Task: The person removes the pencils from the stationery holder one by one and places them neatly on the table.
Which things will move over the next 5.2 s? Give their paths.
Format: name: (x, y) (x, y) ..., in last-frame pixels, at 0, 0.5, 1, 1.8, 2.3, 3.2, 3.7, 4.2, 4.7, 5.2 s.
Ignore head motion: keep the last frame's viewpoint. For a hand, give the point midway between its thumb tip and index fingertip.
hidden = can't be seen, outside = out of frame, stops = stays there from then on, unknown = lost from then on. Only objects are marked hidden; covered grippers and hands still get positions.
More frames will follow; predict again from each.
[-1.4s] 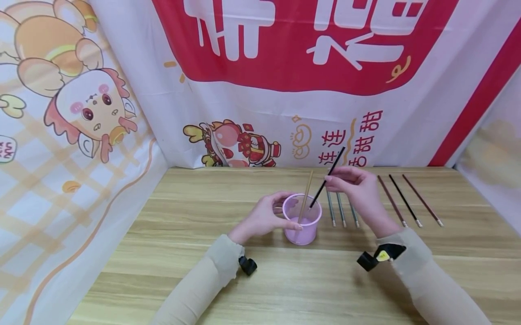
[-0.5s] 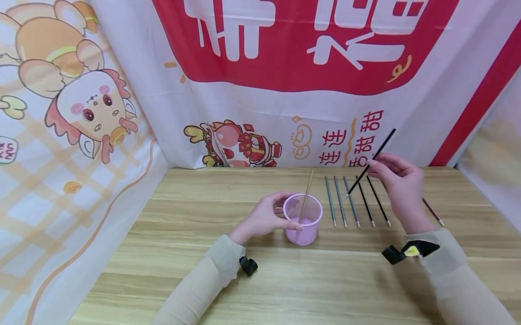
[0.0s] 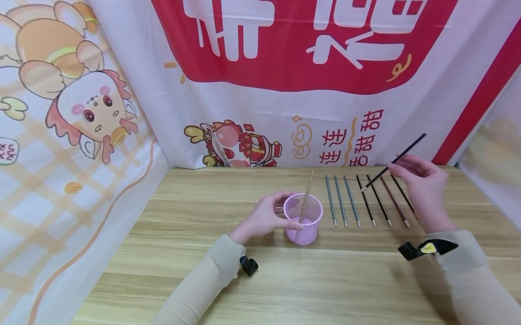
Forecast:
black pencil: (393, 162) (432, 164) (456, 157) (439, 196) stops
right hand: (389, 160) (426, 163) (449, 155) (429, 188) (427, 188) (427, 183) (425, 148) (402, 141) (360, 155) (320, 183)

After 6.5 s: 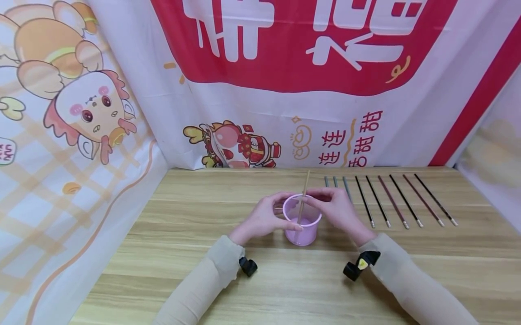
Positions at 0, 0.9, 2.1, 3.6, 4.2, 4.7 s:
tan wooden pencil: (303, 202) (306, 200) (330, 182) (430, 178) (459, 177) (469, 169)
right hand: (299, 195) (304, 191) (331, 171) (438, 165) (455, 174) (463, 167)

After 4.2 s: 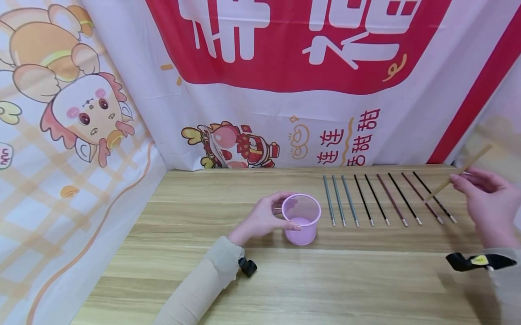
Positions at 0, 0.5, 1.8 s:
tan wooden pencil: (457, 174) (466, 166) (442, 195)
right hand: (453, 171) (461, 164) (438, 186)

